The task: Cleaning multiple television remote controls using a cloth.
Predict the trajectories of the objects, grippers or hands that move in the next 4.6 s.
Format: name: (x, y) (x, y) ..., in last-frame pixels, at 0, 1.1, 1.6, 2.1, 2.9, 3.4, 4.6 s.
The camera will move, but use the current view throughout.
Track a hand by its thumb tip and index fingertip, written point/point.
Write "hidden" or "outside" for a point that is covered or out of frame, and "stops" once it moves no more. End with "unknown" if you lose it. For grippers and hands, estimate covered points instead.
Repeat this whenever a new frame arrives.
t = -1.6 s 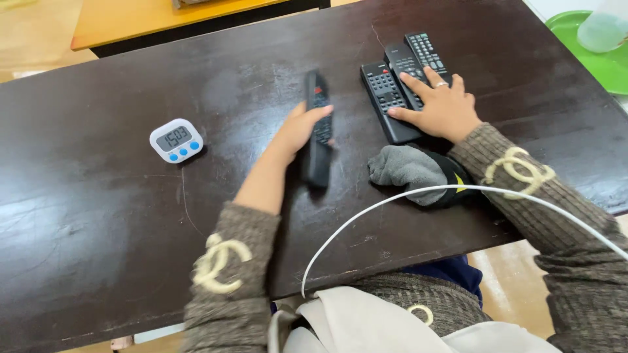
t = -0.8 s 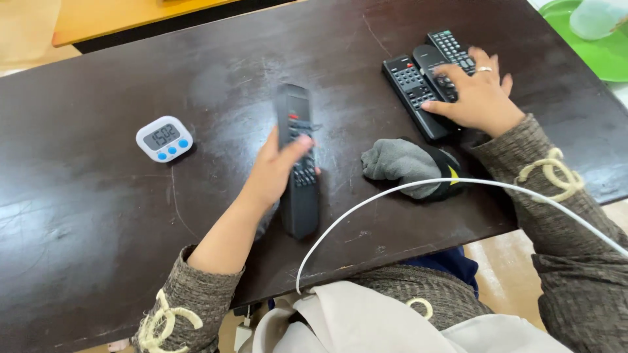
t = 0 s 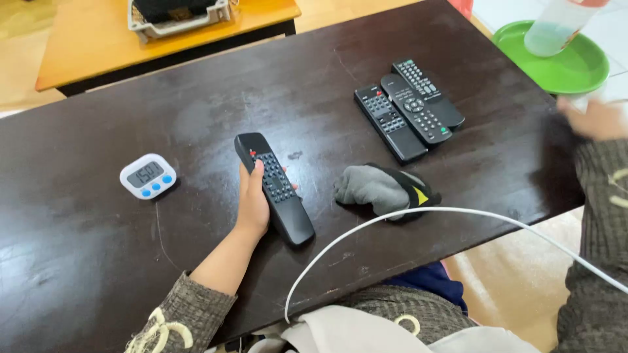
long black remote with red button: (276, 188) (279, 186) (287, 184) (289, 180) (296, 189) (298, 196) (301, 205)
gray and black cloth: (385, 191) (385, 191) (385, 191) (330, 169) (313, 187) (327, 134) (320, 135)
left hand: (257, 160)/(261, 151) (261, 159)/(265, 150) (264, 150)/(278, 151) (265, 149)/(280, 147) (285, 155)/(293, 142) (298, 163)/(299, 138) (310, 185)/(305, 148)

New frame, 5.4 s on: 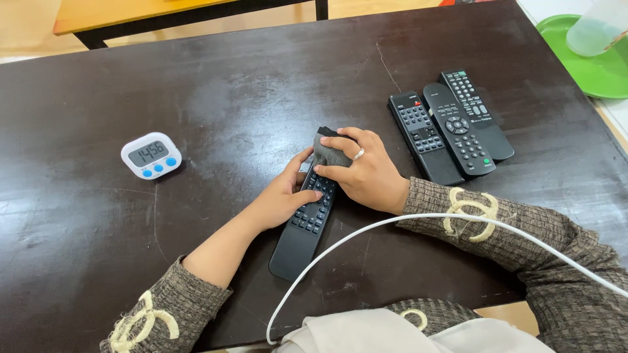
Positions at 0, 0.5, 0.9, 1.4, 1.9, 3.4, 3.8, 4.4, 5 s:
long black remote with red button: (307, 216) (306, 214) (308, 215) (299, 218) stops
gray and black cloth: (332, 150) (330, 151) (336, 144) (339, 141) (339, 139) (347, 156) (347, 156) (347, 156) (330, 146)
left hand: (318, 197)/(313, 148) (317, 196)/(312, 148) (317, 194)/(308, 147) (304, 174)/(304, 147) (304, 177)/(302, 143) (301, 178)/(301, 146) (302, 177)/(301, 145) (302, 178)/(299, 145) (302, 177)/(293, 139)
right hand: (336, 175)/(318, 171) (335, 175)/(317, 170) (343, 161)/(326, 155) (344, 158)/(329, 148) (340, 158)/(331, 136) outside outside unknown

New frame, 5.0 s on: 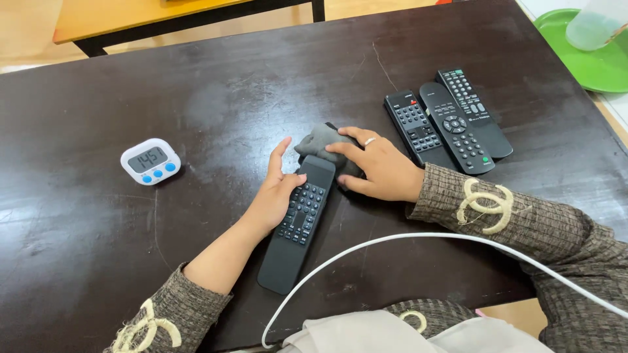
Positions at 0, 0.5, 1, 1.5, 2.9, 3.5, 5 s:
long black remote with red button: (297, 224) (298, 225) (300, 225) (310, 221) (308, 219) (309, 222) (304, 220)
gray and black cloth: (329, 147) (330, 145) (335, 168) (331, 159) (331, 161) (337, 144) (340, 151)
right hand: (343, 177)/(330, 145) (354, 162)/(331, 148) (353, 187)/(332, 179) (344, 181)/(325, 168) (335, 184)/(312, 181) (341, 166)/(323, 150) (340, 179)/(322, 151)

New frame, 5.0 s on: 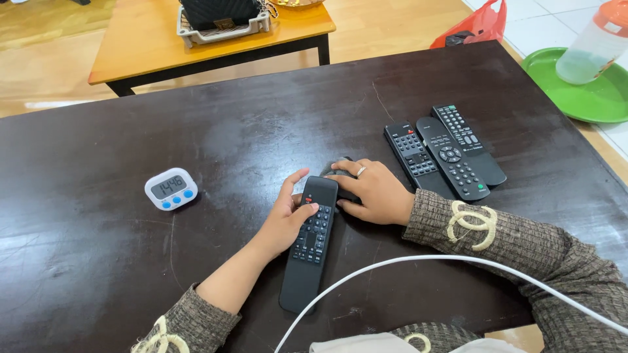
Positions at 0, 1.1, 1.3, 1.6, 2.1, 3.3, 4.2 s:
right hand: (343, 205)/(326, 179) (343, 205)/(327, 179) (343, 206)/(327, 179) (344, 206)/(327, 180) (344, 205)/(327, 180) (345, 206)/(328, 180) (335, 177)/(328, 121)

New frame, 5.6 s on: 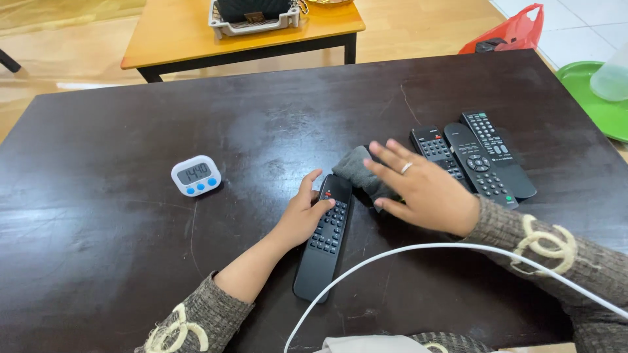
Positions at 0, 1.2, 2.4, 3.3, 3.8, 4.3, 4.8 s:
long black remote with red button: (324, 238) (324, 238) (318, 240) (318, 240) (314, 208) (332, 227) (332, 232)
gray and black cloth: (365, 176) (364, 172) (364, 173) (366, 176) (369, 170) (348, 214) (346, 228)
left hand: (332, 204)/(319, 170) (332, 204)/(322, 170) (326, 205)/(318, 173) (325, 203)/(315, 174) (315, 196)/(282, 161) (322, 191)/(320, 168) (329, 194)/(328, 173)
right hand: (379, 202)/(369, 162) (375, 203)/(378, 185) (376, 203)/(379, 184) (379, 205)/(381, 186) (388, 191)/(361, 165) (357, 244)/(348, 219) (362, 257)/(352, 237)

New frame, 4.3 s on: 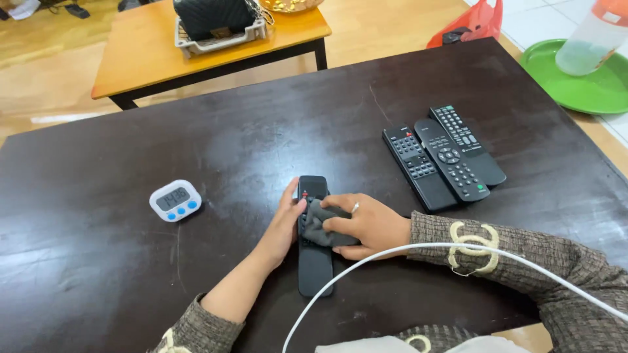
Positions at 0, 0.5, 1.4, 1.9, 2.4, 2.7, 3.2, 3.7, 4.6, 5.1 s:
gray and black cloth: (326, 224) (325, 238) (323, 245) (323, 246) (323, 246) (326, 280) (324, 249) (328, 241) (325, 223) (336, 263)
left hand: (301, 202)/(298, 179) (308, 204)/(307, 183) (308, 204)/(304, 182) (308, 203)/(305, 182) (307, 203)/(305, 182) (306, 203)/(305, 182) (314, 211)/(302, 182) (306, 207)/(303, 180) (304, 208)/(302, 180) (301, 205)/(296, 179)
right hand: (339, 251)/(327, 228) (345, 264)/(332, 245) (345, 261)/(320, 256) (343, 262)/(318, 254) (344, 262)/(318, 253) (349, 288)/(321, 286) (345, 255)/(326, 250) (347, 247)/(329, 243) (338, 243)/(328, 228) (346, 278)/(345, 262)

